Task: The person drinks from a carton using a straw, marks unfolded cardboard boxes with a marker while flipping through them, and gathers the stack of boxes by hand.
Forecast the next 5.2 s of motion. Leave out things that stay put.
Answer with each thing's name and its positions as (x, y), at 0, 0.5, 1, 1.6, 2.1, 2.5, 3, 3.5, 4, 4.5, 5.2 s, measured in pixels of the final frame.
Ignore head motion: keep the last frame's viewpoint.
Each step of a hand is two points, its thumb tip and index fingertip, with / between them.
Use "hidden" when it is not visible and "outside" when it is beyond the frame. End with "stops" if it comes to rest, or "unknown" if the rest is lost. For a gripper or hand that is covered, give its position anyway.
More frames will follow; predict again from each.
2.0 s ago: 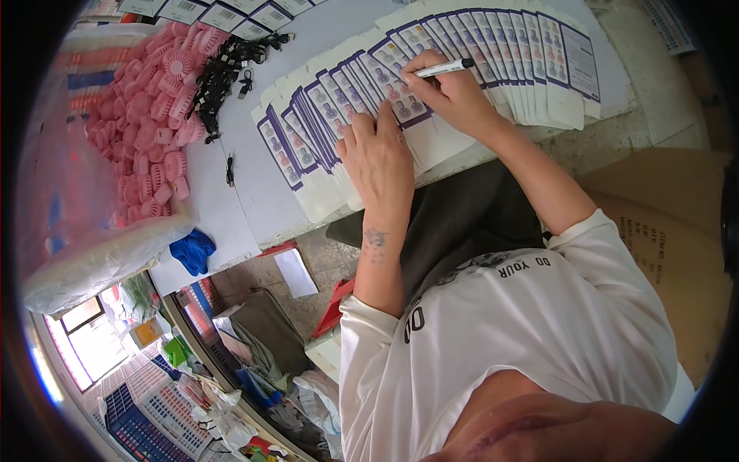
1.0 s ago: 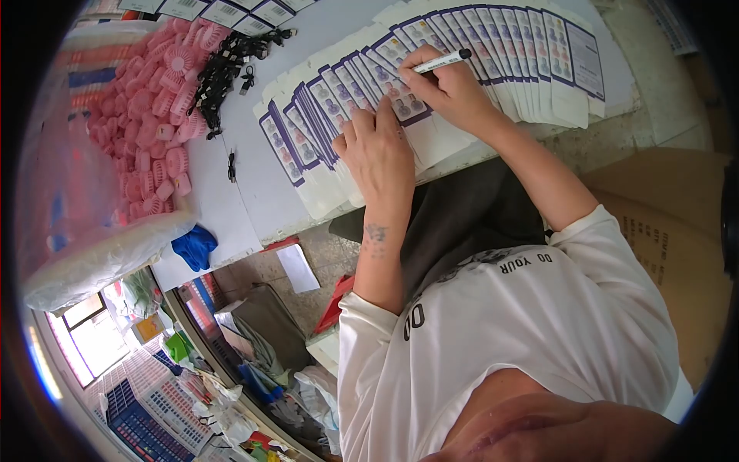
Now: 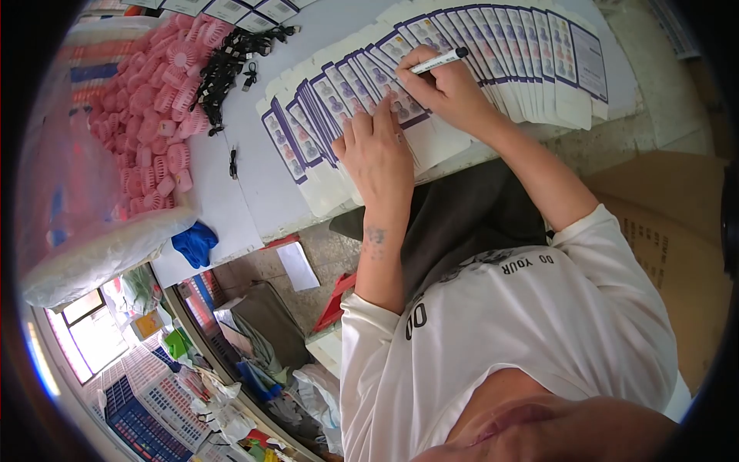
white marker with black cap: (439, 60) (436, 62) (436, 61) (434, 63) (432, 63) (427, 66) (421, 65) (417, 70) (404, 75) (404, 75) (595, 67)
left hand: (391, 119)/(387, 98) (389, 116)/(385, 103) (396, 123)/(405, 101) (388, 128)/(383, 102) (388, 124)/(388, 99) (380, 123)/(375, 104) (385, 129)/(386, 105) (373, 136)/(367, 113) (375, 137)/(383, 110) (377, 137)/(381, 110) (359, 104)/(324, 93)
right hand: (401, 76)/(406, 76) (403, 76)/(406, 75) (400, 77)/(401, 76) (401, 79)/(402, 77) (395, 80)/(397, 77) (394, 83)/(398, 80) (386, 84)/(388, 80) (385, 88)/(388, 83) (371, 93)/(373, 89) (373, 93)/(370, 87) (585, 55)/(588, 38)

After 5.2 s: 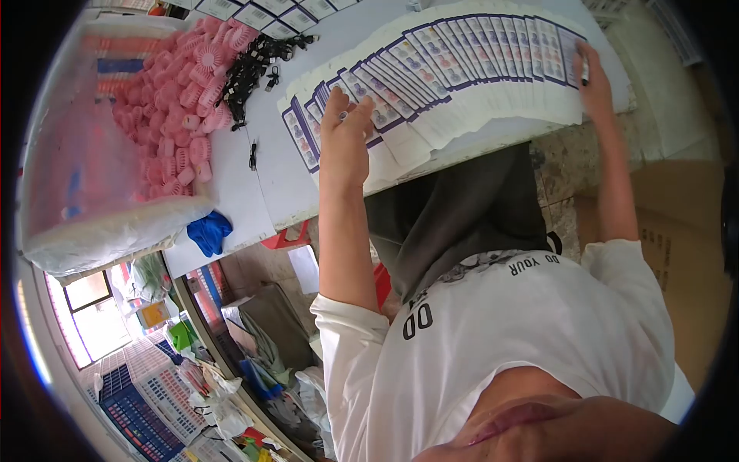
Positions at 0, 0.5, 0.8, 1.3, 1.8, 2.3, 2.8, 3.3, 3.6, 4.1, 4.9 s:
white marker with black cap: (584, 67) (512, 74) (502, 85) (546, 77) (630, 69) (605, 87) (584, 78) (558, 91) (438, 100) (460, 118) (552, 84)
stack of flat purple-and-white boxes: (479, 60) (458, 65) (458, 76) (471, 86) (523, 22) (527, 41) (220, 188) (234, 200) (234, 212) stops
stack of flat purple-and-white boxes: (321, 125) (321, 125) (321, 125) (321, 125) (321, 125) (321, 125) (321, 125) (321, 125) (356, 118) (397, 125) (435, 108)
left hand: (366, 100)/(337, 93) (393, 69)/(390, 73) (451, 63)/(434, 68) (473, 125)/(437, 99) (513, 80)/(481, 32) (505, 86)/(469, 47) (205, 206)/(208, 196) (225, 196)/(209, 189) (298, 143)/(279, 135) (353, 137)/(348, 120) (493, 126)/(488, 94)
right hand: (574, 56)/(576, 40) (499, 61)/(498, 41) (486, 76)/(482, 54) (531, 62)/(518, 44) (609, 20)/outside (596, 36)/(555, 5) (572, 48)/(541, 34) (535, 60)/(518, 50) (412, 96)/(408, 70) (434, 108)/(436, 86) (531, 69)/(530, 47)

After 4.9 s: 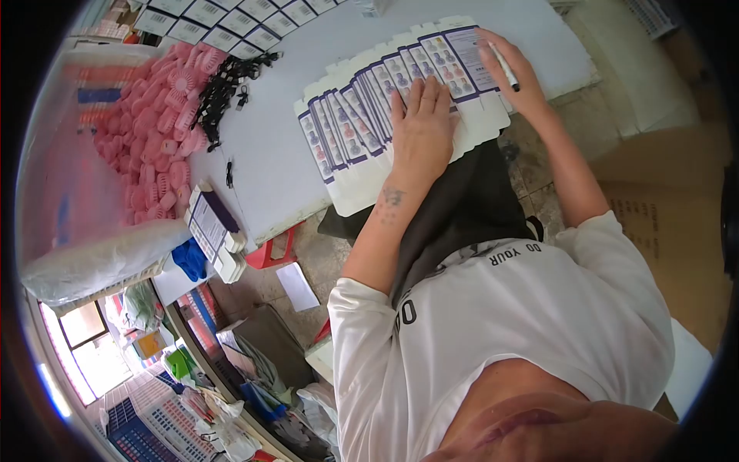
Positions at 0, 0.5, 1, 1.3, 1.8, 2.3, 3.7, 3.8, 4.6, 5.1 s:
white marker with black cap: (505, 67) (511, 40) (499, 42) (497, 43) (487, 51) (486, 52) (462, 56) (461, 58) (446, 63) (439, 70)
stack of flat purple-and-white boxes: (393, 106) (407, 96) stops
left hand: (452, 117)/(443, 86) (470, 121)/(460, 90) unknown
right hand: (482, 56)/(479, 35) (474, 50)/(470, 47) (470, 53)/(470, 54) (470, 54)/(469, 54) (456, 64)/(456, 63) (457, 64)/(457, 64) (430, 72)/(432, 71) (429, 75)/(431, 75) (415, 82)/(415, 80) (410, 87)/(410, 85)

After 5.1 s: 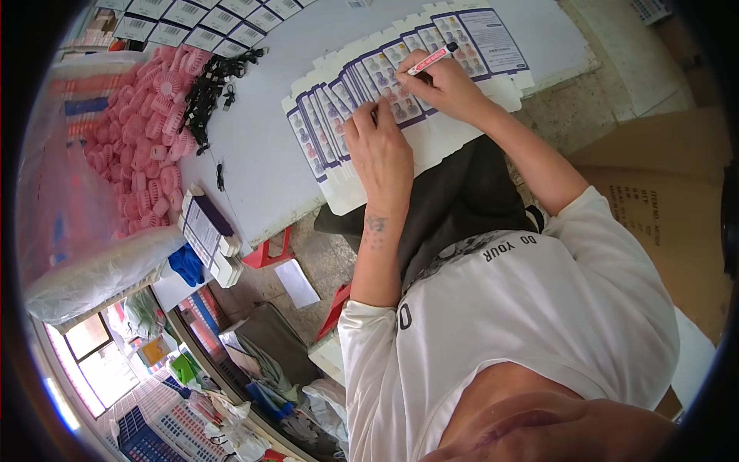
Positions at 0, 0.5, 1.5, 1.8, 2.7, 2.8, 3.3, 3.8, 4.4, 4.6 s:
white marker with black cap: (432, 59) (426, 58) (424, 55) (420, 60) (413, 61) (412, 62) (422, 54) (426, 54) (407, 82) (407, 86)
left hand: (387, 119)/(385, 97) (384, 121)/(379, 103) (384, 123)/(386, 103) (377, 124)/(373, 109) (373, 129)/(370, 109) (373, 129)/(370, 110) (378, 125)/(371, 108) (382, 125)/(374, 106) (379, 123)/(371, 120) (378, 124)/(371, 123)
right hand: (402, 78)/(402, 76) (397, 80)/(399, 79) (394, 78)/(394, 76) (390, 83)/(391, 80) (386, 85)/(388, 81) (385, 85)/(388, 81) (388, 79)/(388, 75) (393, 76)/(393, 74) (375, 99)/(370, 92) (377, 103)/(373, 96)

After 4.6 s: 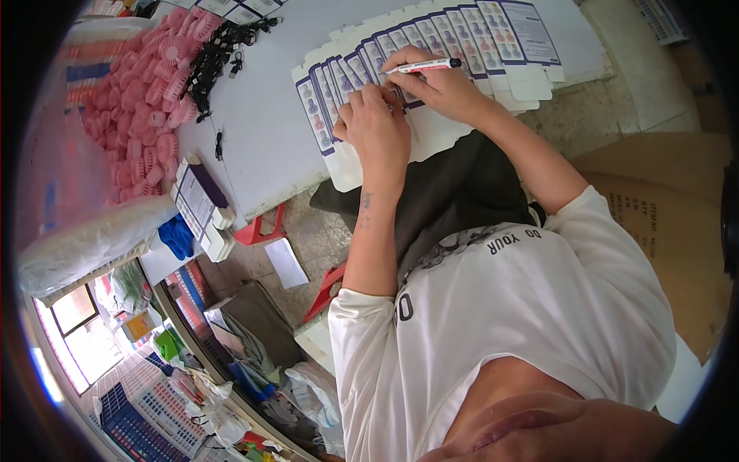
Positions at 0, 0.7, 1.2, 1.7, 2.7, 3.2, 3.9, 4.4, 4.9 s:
white marker with black cap: (427, 66) (452, 44) (448, 46) (438, 49) (440, 48) (433, 52) stops
left hand: (393, 102)/(386, 100) (392, 104)/(390, 96) (391, 106)/(394, 88) (387, 106)/(385, 89) (419, 112)/(397, 97) (418, 112)/(386, 95) (421, 111)/(398, 93) (432, 111)/(408, 89) (416, 113)/(385, 97)
right hand: (395, 79)/(391, 72) (416, 60)/(417, 57) (415, 61)/(415, 57) (405, 67)/(404, 64) (403, 65)/(403, 60) (401, 71)/(402, 67) (400, 69)/(400, 64) (402, 69)/(403, 67) (404, 71)/(405, 69)

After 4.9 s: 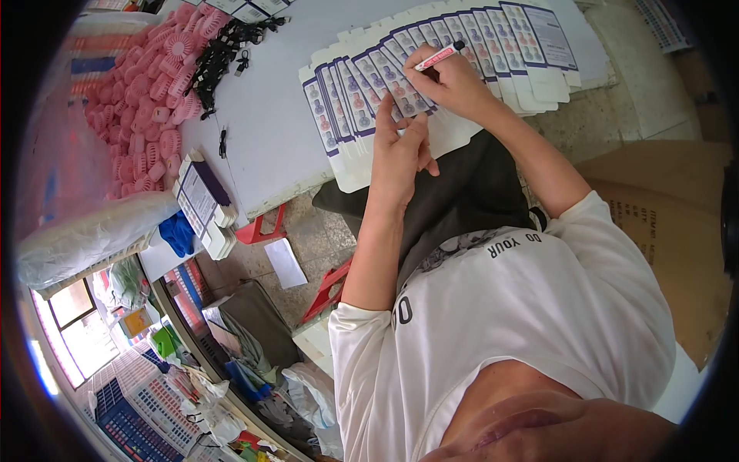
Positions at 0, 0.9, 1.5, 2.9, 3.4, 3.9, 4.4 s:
white marker with black cap: (439, 57) (428, 63) (422, 54) (420, 57) (417, 61) (408, 52) (410, 51)
left hand: (422, 116)/(392, 99) (412, 121)/(378, 104) (413, 113)/(383, 94) (419, 115)/(394, 97) (391, 127)/(360, 108) unknown
right hand: (411, 74)/(412, 71) (399, 82)/(398, 78) (390, 75)/(389, 72) (387, 77)/(387, 74) (386, 83)/(388, 79) (380, 72)/(380, 69) (376, 72)/(376, 69)

